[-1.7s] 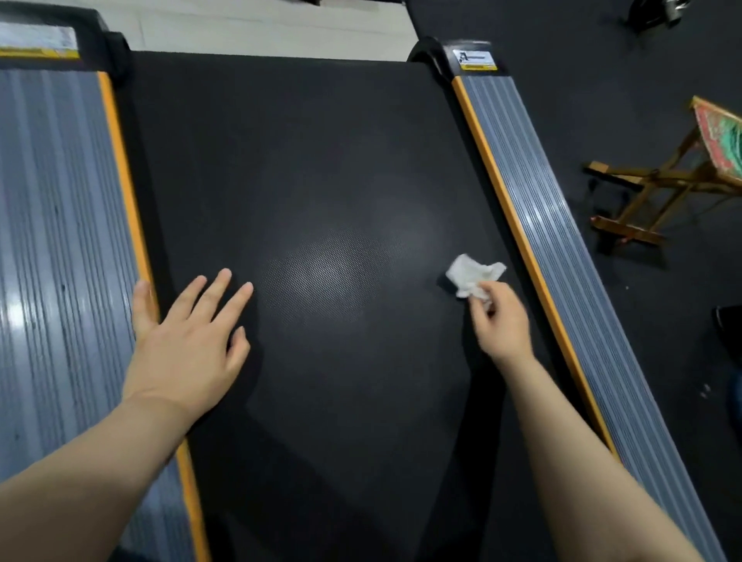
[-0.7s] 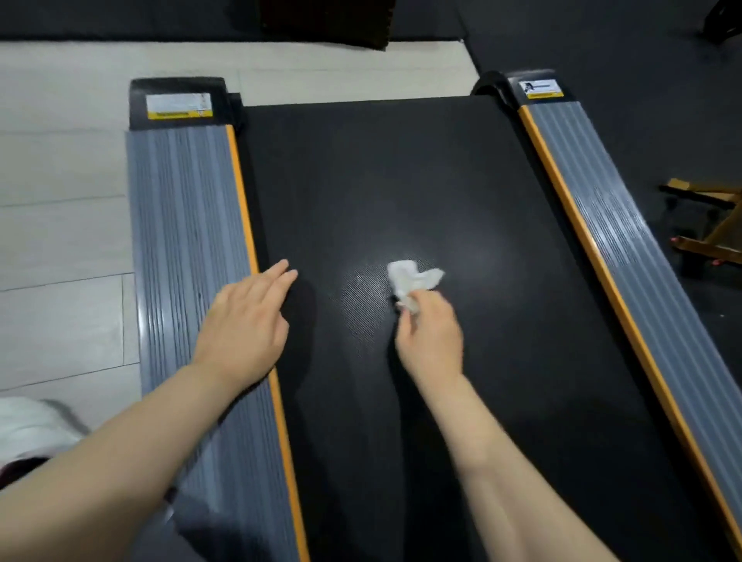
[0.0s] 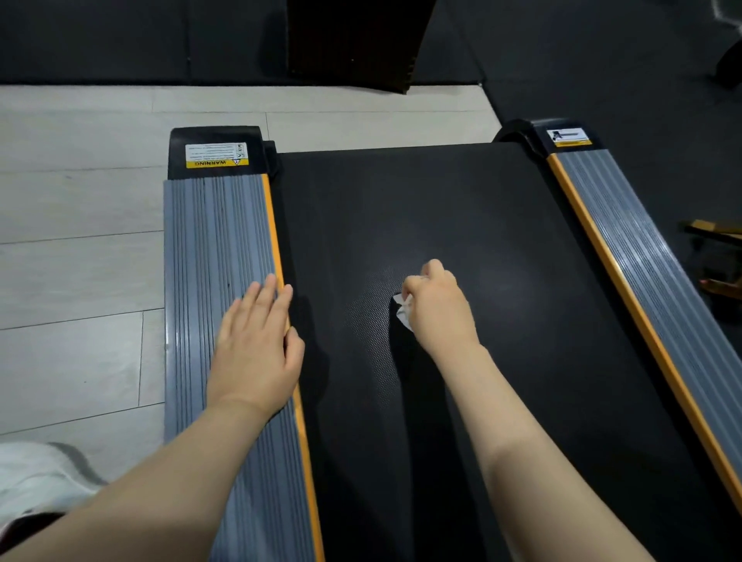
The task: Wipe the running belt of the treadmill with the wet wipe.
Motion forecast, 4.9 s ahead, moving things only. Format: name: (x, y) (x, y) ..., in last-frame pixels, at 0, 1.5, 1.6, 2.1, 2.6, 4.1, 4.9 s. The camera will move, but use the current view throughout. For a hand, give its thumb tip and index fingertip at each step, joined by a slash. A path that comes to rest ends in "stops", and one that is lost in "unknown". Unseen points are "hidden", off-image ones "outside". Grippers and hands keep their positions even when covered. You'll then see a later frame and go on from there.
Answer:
crumpled white wet wipe: (403, 309) (583, 280) (547, 282) (593, 274) (587, 268) (404, 262) (582, 240)
left hand: (289, 325)/(282, 283) (360, 357)/(361, 312) (385, 365)/(385, 323) (391, 369)/(382, 327) (394, 366)/(385, 325) (307, 319)/(302, 289) (341, 305)/(335, 277)
right hand: (417, 294)/(410, 290) (582, 300)/(596, 303) (536, 297)/(550, 287) (577, 291)/(590, 286) (577, 285)/(579, 267) (409, 282)/(410, 272) (580, 256)/(593, 244)

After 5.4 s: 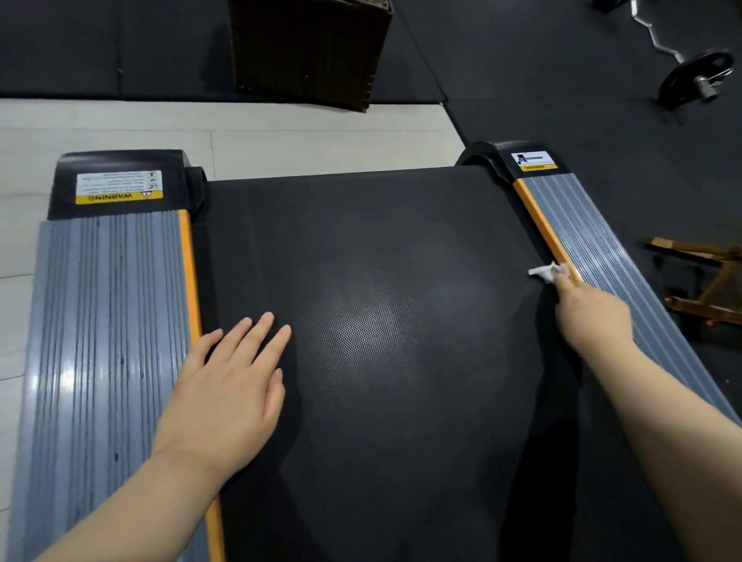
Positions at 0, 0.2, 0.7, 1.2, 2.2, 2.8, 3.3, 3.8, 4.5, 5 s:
crumpled white wet wipe: (548, 272) (544, 270) (403, 297) (253, 311) (253, 281) (228, 265) (221, 268) (316, 239) (397, 222) (527, 228)
left hand: (273, 375)/(274, 336) (273, 375)/(274, 337) (273, 372)/(275, 336) (232, 352)/(233, 296) (196, 250)/(210, 213) (191, 217)/(217, 207) (190, 224)/(213, 228) (190, 223)/(216, 221) (236, 272)/(233, 205) (257, 264)/(232, 200)
right hand: (577, 297)/(570, 272) (558, 292)/(549, 280) (397, 298)/(399, 287) (246, 348)/(246, 332) (255, 287)/(260, 284) (226, 280)/(225, 269) (218, 277)/(222, 276) (315, 252)/(320, 252) (397, 238)/(398, 234) (525, 239)/(529, 238)

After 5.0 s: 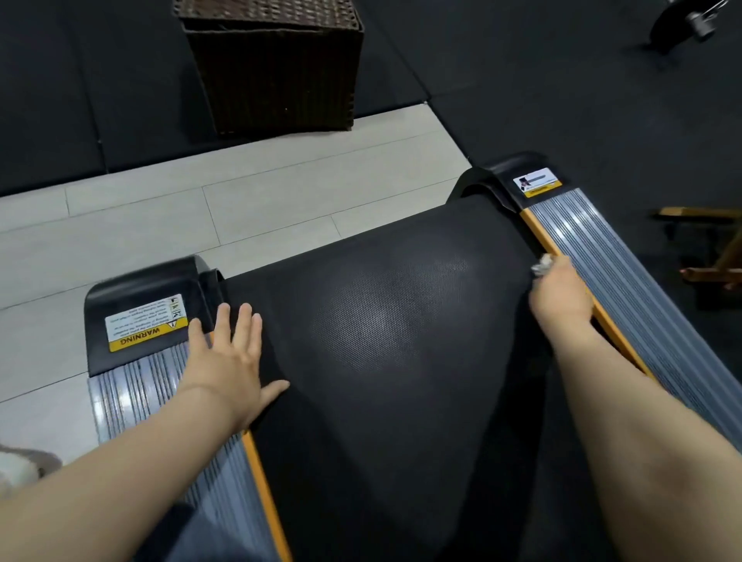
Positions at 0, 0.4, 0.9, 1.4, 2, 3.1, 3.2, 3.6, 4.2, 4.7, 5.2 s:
crumpled white wet wipe: (543, 265) (527, 265) (280, 312) (375, 276) (295, 317) (288, 305) (383, 267) (372, 271) (470, 243) (456, 221) (446, 209)
left hand: (292, 367)/(255, 305) (287, 357)/(267, 321) (249, 344)/(248, 300) (215, 331)/(208, 289) (216, 330)/(211, 293) (224, 335)/(228, 302) (231, 336)/(240, 303) (234, 340)/(249, 322) stops
right hand: (542, 277)/(546, 276) (541, 274)/(543, 259) (297, 342)/(280, 320) (388, 282)/(382, 258) (292, 310)/(308, 320) (299, 312)/(303, 313) (396, 270)/(399, 268) (380, 280)/(389, 278) (457, 261)/(471, 252) (444, 234)/(450, 219) (449, 215)/(466, 200)

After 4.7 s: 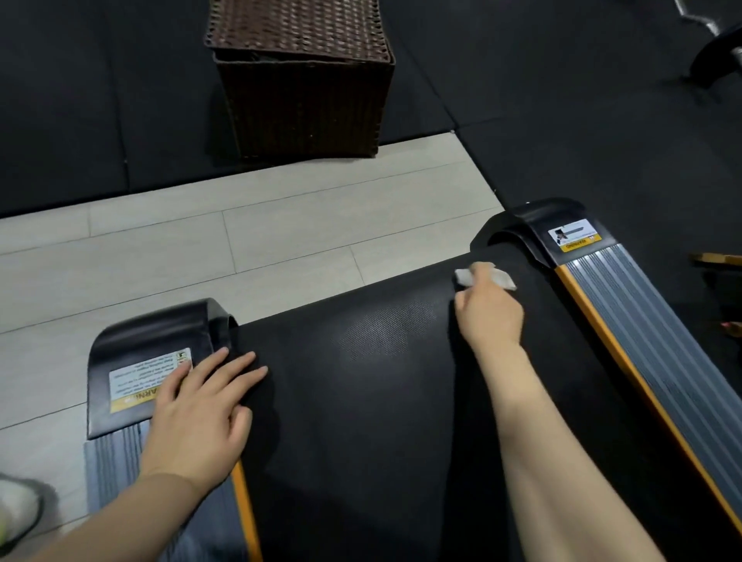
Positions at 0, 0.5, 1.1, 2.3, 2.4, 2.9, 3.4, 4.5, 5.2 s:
crumpled white wet wipe: (485, 277) (473, 262) (307, 304) (424, 260) (394, 275) (492, 248) (525, 273) (332, 295) (340, 292)
left hand: (237, 404)/(260, 377) (237, 403)/(261, 376) (227, 401)/(228, 349) (234, 399)/(224, 347) (232, 401)/(223, 349) (343, 369)/(338, 327) (342, 372)/(338, 329) (193, 310)/(202, 294) (213, 312)/(215, 295)
right hand: (471, 291)/(478, 274) (477, 270)/(495, 254) (328, 300)/(322, 286) (435, 271)/(438, 269) (411, 286)/(405, 275) (508, 275)/(496, 249) (537, 305)/(525, 281) (341, 291)/(335, 298) (344, 289)/(339, 298)

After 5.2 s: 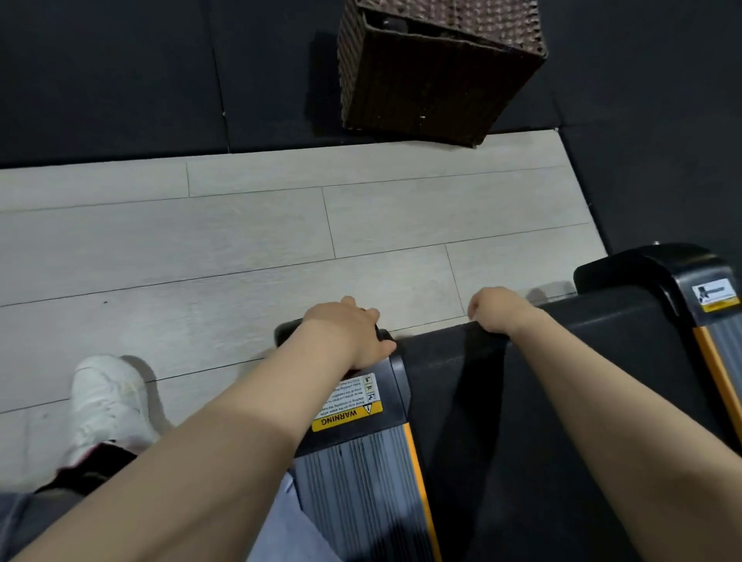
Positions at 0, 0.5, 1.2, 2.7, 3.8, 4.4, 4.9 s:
crumpled white wet wipe: (477, 315) (482, 313) (563, 290) (493, 306) (451, 325) (403, 337) (468, 322)
left hand: (395, 338)/(375, 310) (404, 335)/(407, 332) (463, 375)/(439, 333) (492, 305)/(472, 274) (432, 341)/(451, 351) (406, 348)/(412, 343) (480, 321)/(487, 338)
right hand: (485, 315)/(473, 320) (499, 308)/(480, 310) (582, 294)/(563, 287) (510, 324)/(515, 309) (511, 342)/(534, 323) (510, 337)/(530, 321) (508, 335)/(523, 318)

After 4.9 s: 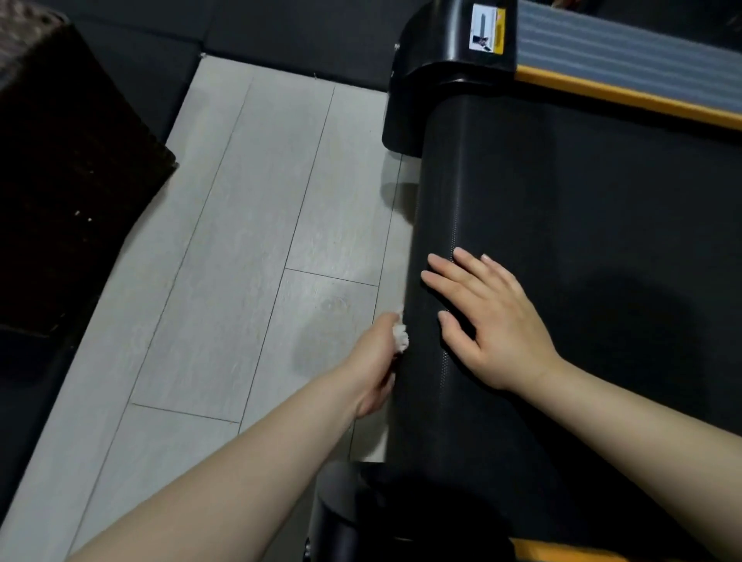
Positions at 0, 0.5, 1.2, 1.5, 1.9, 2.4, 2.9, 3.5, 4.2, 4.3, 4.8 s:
crumpled white wet wipe: (400, 336) (405, 259) (411, 174) (412, 144) (399, 259) (377, 437) (375, 433) (349, 427) (360, 478) (369, 530) hidden
left hand: (404, 318)/(430, 326) (430, 319)/(435, 322) (421, 239)/(431, 236) (419, 171)/(418, 160) (421, 341)/(424, 343) (387, 451)/(397, 444) (378, 452)/(384, 455) (347, 439)/(358, 432) (345, 488)/(360, 464) (350, 535)/(363, 526) unknown
right hand: (442, 311)/(426, 273) (443, 309)/(426, 270) (440, 319)/(425, 274) (440, 316)/(426, 270) (445, 309)/(431, 269) (446, 307)/(429, 271) (446, 309)/(428, 275) (435, 378)/(418, 329) (474, 559)/(464, 527) (488, 560)/(465, 530) unknown

